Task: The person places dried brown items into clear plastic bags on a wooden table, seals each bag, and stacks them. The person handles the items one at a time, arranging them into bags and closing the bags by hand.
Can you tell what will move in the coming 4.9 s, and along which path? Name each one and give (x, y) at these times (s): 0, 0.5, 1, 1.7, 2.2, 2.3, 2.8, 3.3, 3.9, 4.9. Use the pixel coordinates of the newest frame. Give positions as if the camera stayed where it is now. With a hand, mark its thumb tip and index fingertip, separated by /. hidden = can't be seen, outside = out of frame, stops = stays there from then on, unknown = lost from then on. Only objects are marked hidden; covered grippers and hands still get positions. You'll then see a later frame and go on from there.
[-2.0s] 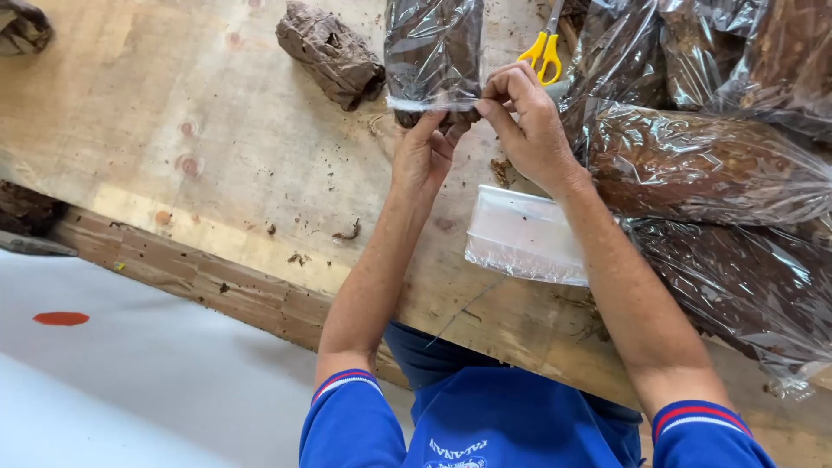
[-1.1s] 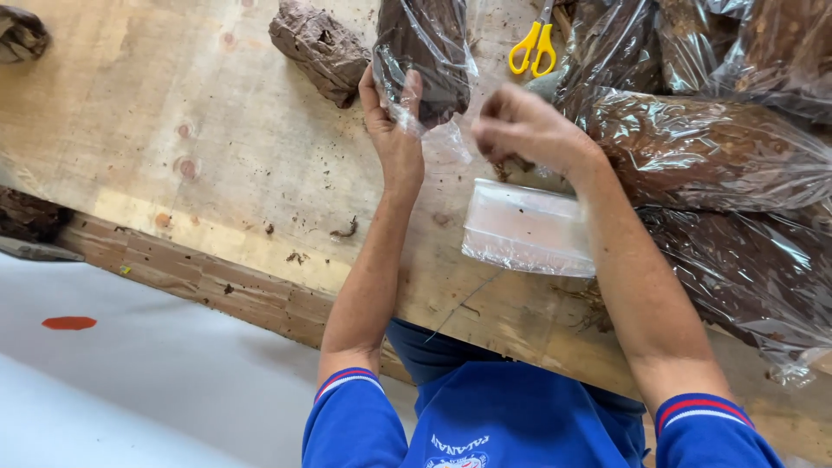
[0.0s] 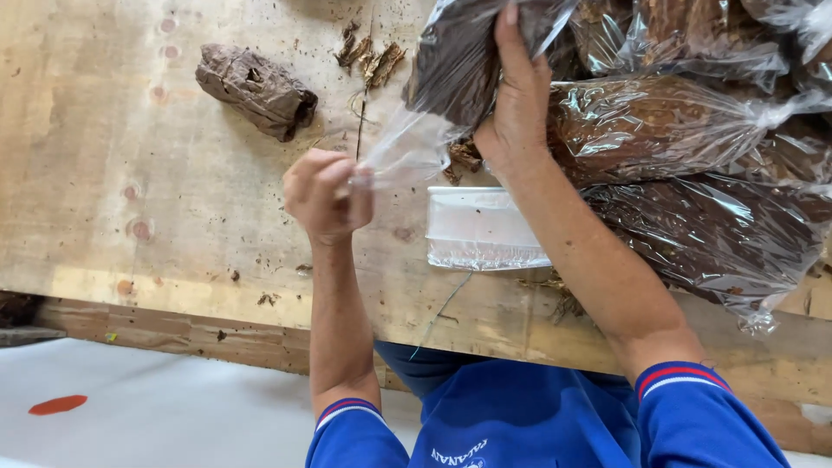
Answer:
dried brown leaf bundle: (478, 55) (433, 82) (409, 97) (352, 173) (351, 164) (345, 157) (413, 168) (451, 239) (415, 158) (377, 163)
clear plastic bag: (462, 78) (431, 95) (408, 118) (361, 175) (365, 160) (358, 154) (408, 135) (451, 210) (425, 138) (389, 155)
left hand: (360, 166)/(354, 168) (434, 154)/(426, 155) (414, 180)/(414, 177) (395, 132)/(396, 104) (382, 128)/(385, 103) (394, 144)/(382, 97) (407, 103)/(404, 92) (456, 121)/(464, 99) (422, 166)/(405, 128) (430, 139)/(393, 91)
right hand: (499, 22)/(492, 12) (436, 58)/(457, 31) (408, 110)/(409, 113) (414, 171)/(421, 171) (417, 141)/(419, 132) (412, 123)/(411, 111) (468, 182)/outside (388, 211)/(379, 195) (411, 54)/(385, 72) (434, 95)/(408, 99)

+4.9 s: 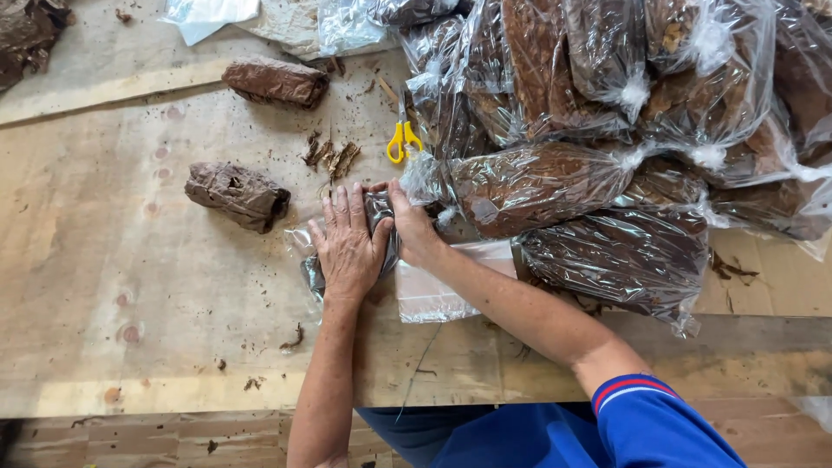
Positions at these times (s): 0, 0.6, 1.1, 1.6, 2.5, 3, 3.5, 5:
dried brown leaf bundle: (351, 247) (348, 246) (348, 246) (352, 243) (375, 298) (411, 265) (382, 419) (370, 226)
clear plastic bag: (361, 239) (358, 238) (359, 238) (357, 236) (344, 271) (374, 244) (379, 403) (366, 211)
left hand: (394, 220)/(358, 187) (394, 221)/(358, 186) (393, 220)/(358, 186) (358, 210)/(335, 177) (237, 186)/(259, 190) (271, 242)/(277, 243) (399, 262)/(378, 250) (363, 190)/(354, 185)
right hand: (392, 185)/(371, 191) (368, 182)/(367, 176) (396, 177)/(382, 203) (389, 170)/(372, 208) (309, 264)/(312, 253) (388, 226)/(378, 204) (442, 336)/(399, 353) (360, 179)/(347, 163)

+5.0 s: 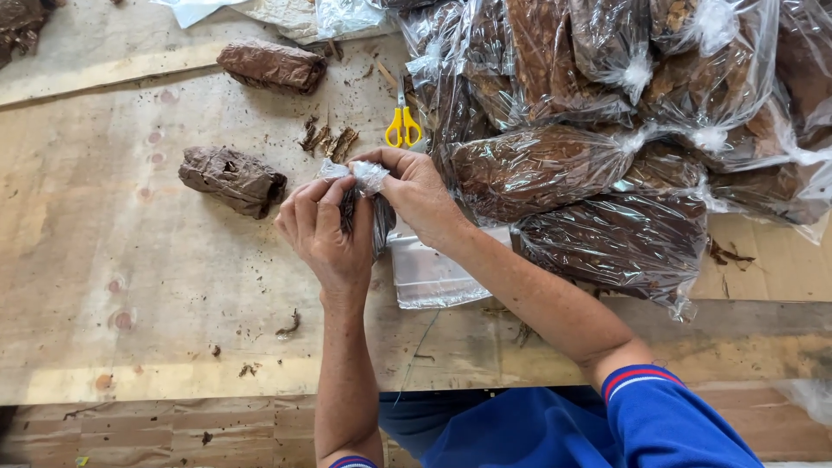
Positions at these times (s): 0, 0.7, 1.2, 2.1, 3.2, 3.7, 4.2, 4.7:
dried brown leaf bundle: (368, 221) (359, 225) (355, 225) (362, 235) (355, 240) (353, 237) (317, 226) (345, 218)
clear plastic bag: (364, 205) (356, 210) (352, 212) (361, 222) (352, 227) (350, 234) (309, 224) (339, 218)
left hand: (361, 184)/(352, 178) (349, 185)/(342, 183) (340, 189)/(333, 186) (340, 194)/(332, 192) (331, 195)/(328, 189) (309, 197)/(305, 190) (221, 219)/(222, 216) (320, 205)/(291, 190)
right hand: (358, 172)/(345, 156) (359, 178)/(340, 156) (356, 187)/(339, 167) (360, 180)/(356, 181) (338, 197)/(340, 191) (321, 200)/(303, 178) (330, 258)/(327, 171) (360, 232)/(357, 209)

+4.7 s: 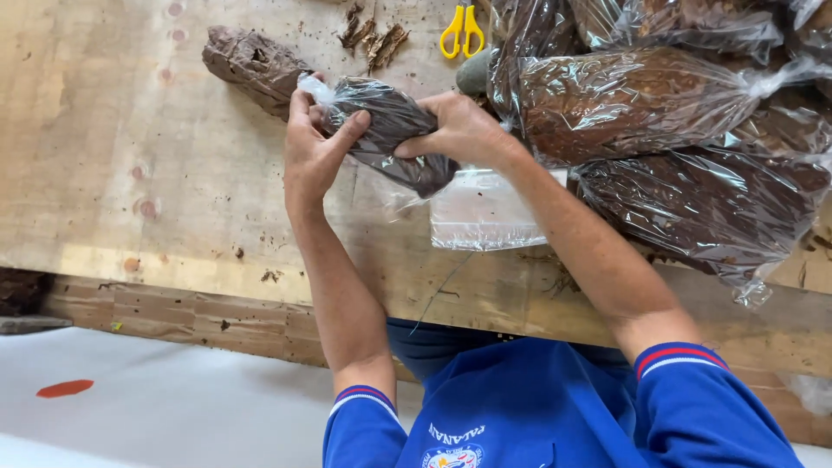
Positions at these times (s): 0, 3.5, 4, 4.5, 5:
clear plastic bag: hidden (501, 150) (428, 110) (448, 93) (421, 78)
left hand: (364, 113)/(330, 92) (450, 141)/(440, 147) (380, 57)/(382, 63) (414, 96)/(421, 92) (416, 96)/(403, 109)

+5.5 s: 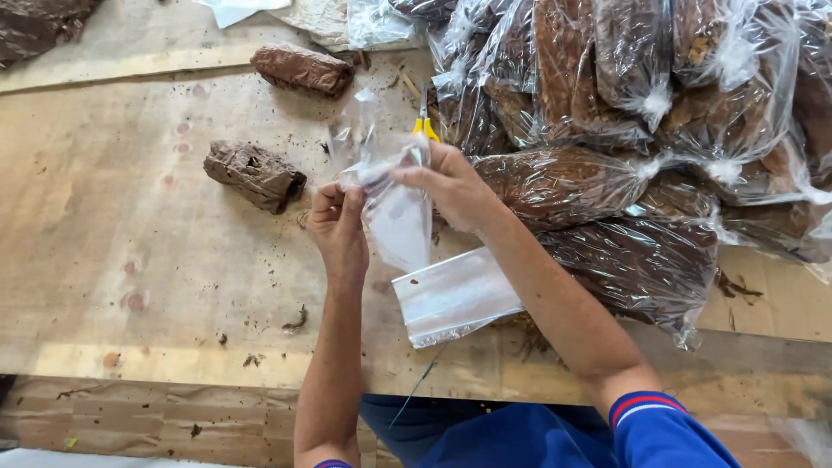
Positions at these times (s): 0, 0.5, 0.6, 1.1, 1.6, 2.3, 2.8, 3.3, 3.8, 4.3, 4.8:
clear plastic bag: (383, 189) (381, 232) (385, 234) (371, 227) (369, 219) (346, 213) (331, 214) (354, 198) (350, 211) (365, 198) (391, 190)
left hand: (359, 187)/(351, 190) (327, 192)/(367, 164) (340, 194)/(352, 179) (268, 192)/(290, 197) (267, 196)/(290, 190) (245, 218)/(256, 208) (229, 221)/(240, 211) (273, 194)/(249, 186) (369, 217)/(362, 213) (318, 215)/(329, 213) (321, 184)/(326, 183)
right hand: (396, 179)/(402, 178) (381, 213)/(376, 177) (382, 208)/(391, 182) (409, 206)/(424, 182) (434, 152)/(428, 145) (473, 120)/(395, 159) (413, 163)/(408, 158) (406, 162)/(413, 171) (366, 206)/(376, 213) (390, 166)/(383, 179) (397, 165)/(409, 158)

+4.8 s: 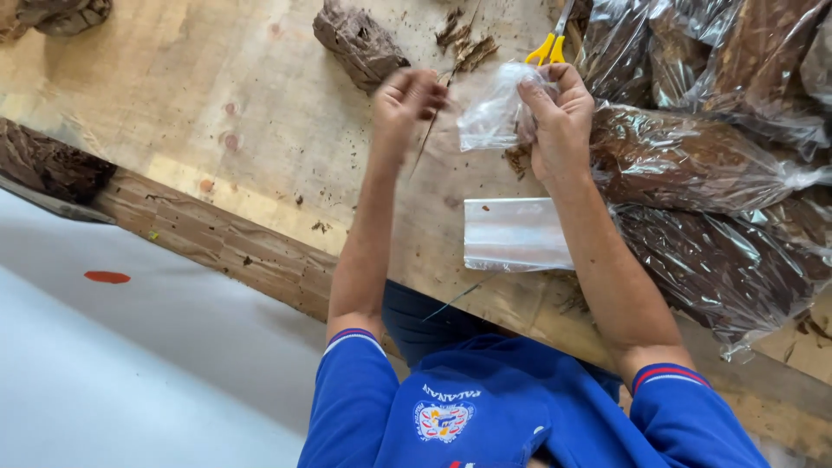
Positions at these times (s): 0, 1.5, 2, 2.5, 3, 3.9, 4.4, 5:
dried brown leaf bundle: (360, 45) (467, 143) (451, 159) (442, 165) (443, 179) (451, 182) (423, 178) (403, 155)
clear plastic bag: (501, 109) (508, 61) (464, 60) (429, 90) (437, 108) (439, 117) (416, 127) (380, 98)
left hand: (425, 76)/(429, 77) (456, 165)/(445, 87) (465, 154)/(428, 103) (455, 175)/(413, 100) (453, 188)/(429, 116) (459, 170)/(432, 119) (412, 140)/(397, 126) (367, 128)/(359, 117)
right hand: (520, 82)/(536, 76) (484, 116)/(484, 89) (455, 135)/(455, 102) (480, 113)/(477, 101) (479, 117)/(476, 106) (467, 121)/(478, 106) (447, 162)/(430, 160) (415, 197)/(422, 147)

